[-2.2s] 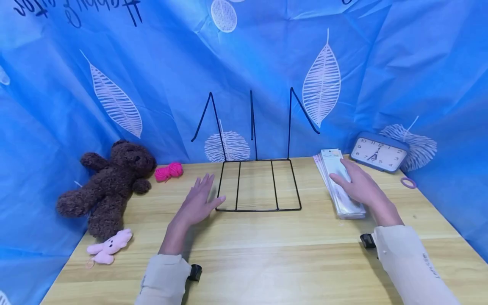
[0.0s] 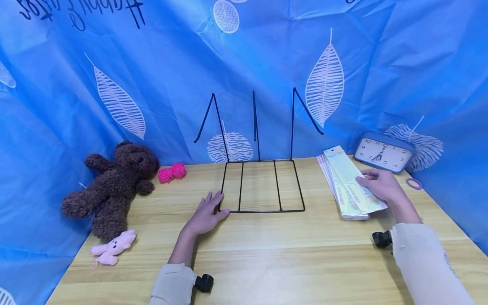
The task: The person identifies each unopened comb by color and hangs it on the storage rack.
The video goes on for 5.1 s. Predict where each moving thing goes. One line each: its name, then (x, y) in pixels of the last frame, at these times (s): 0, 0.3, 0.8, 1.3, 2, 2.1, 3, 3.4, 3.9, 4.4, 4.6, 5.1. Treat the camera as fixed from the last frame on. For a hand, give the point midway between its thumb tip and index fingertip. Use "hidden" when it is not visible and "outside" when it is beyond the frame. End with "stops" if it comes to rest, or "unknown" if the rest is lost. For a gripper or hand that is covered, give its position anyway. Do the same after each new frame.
packaged pale green comb: (353, 180) (352, 177) (345, 168) (332, 162) (320, 160) (319, 159) (305, 162) (300, 163) (297, 160) (294, 155) (292, 154) (281, 155)
right hand: (362, 175) (363, 172) (362, 166) (352, 163) (342, 159) (342, 159) (334, 163) (328, 162) (323, 159) (319, 155) (316, 154) (303, 162)

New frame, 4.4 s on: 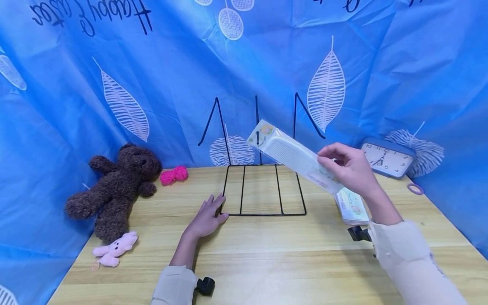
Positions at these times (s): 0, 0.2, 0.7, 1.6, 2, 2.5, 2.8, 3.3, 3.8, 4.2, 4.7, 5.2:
packaged pale green comb: (296, 158) (294, 156) (280, 158) (268, 147) (266, 141) (263, 138) (263, 137) (255, 135) stops
right hand: (321, 158) (318, 158) (305, 165) (287, 155) (282, 150) (278, 148) (277, 148) (278, 147) (288, 150) (308, 158) (344, 162) (354, 169)

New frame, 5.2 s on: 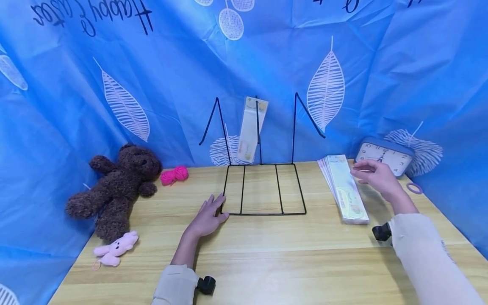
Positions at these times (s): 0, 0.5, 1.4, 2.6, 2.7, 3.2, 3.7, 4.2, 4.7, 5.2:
packaged pale green comb: (347, 188) (347, 188) (353, 184) (345, 176) (344, 177) (334, 174) (309, 177) (299, 175) (292, 172) (290, 170)
right hand: (354, 169) (352, 177) (360, 178) (353, 165) (351, 166) (338, 165) (322, 166) (311, 166) (304, 163) (303, 164)

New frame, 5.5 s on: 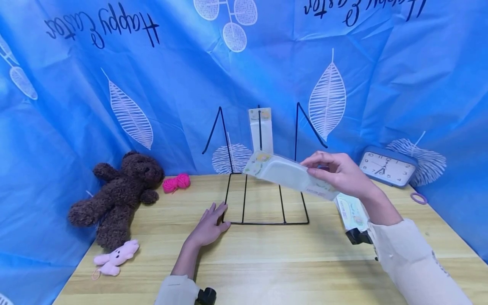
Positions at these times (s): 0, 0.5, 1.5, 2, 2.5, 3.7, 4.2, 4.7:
packaged pale green comb: (292, 176) (299, 170) (297, 171) (284, 172) (279, 167) (268, 152) (265, 146) (265, 144)
right hand: (306, 170) (312, 165) (309, 165) (298, 171) (292, 167) (278, 153) (276, 148) (275, 148)

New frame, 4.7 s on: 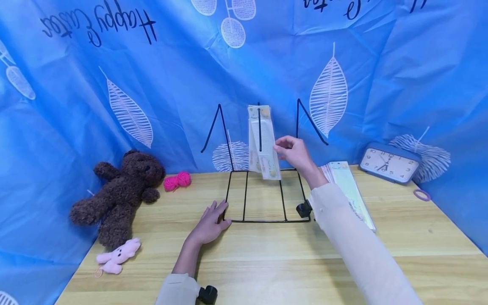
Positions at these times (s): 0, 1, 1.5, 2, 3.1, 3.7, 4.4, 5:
packaged pale green comb: (350, 191) (350, 191) (350, 191) (350, 191) (351, 195) (353, 195) (352, 189) (340, 179)
right hand: (275, 145) (298, 158) (322, 164) (342, 170) (353, 185) (359, 188) (359, 176) (350, 167)

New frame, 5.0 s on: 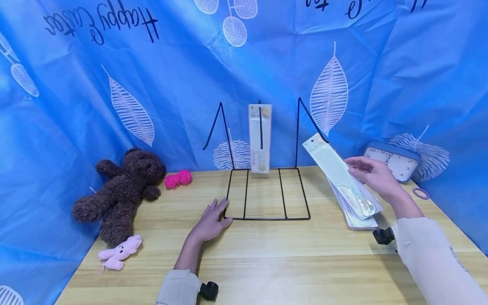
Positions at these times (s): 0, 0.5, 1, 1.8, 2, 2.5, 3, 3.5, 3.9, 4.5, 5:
packaged pale green comb: (342, 175) (330, 171) (322, 167) (311, 162) hidden hidden hidden hidden (291, 170) (278, 165) (272, 158)
right hand: (350, 166) (342, 164) (337, 162) (328, 158) (326, 158) (322, 160) (317, 159) (314, 161) (304, 172) (290, 169) (283, 163)

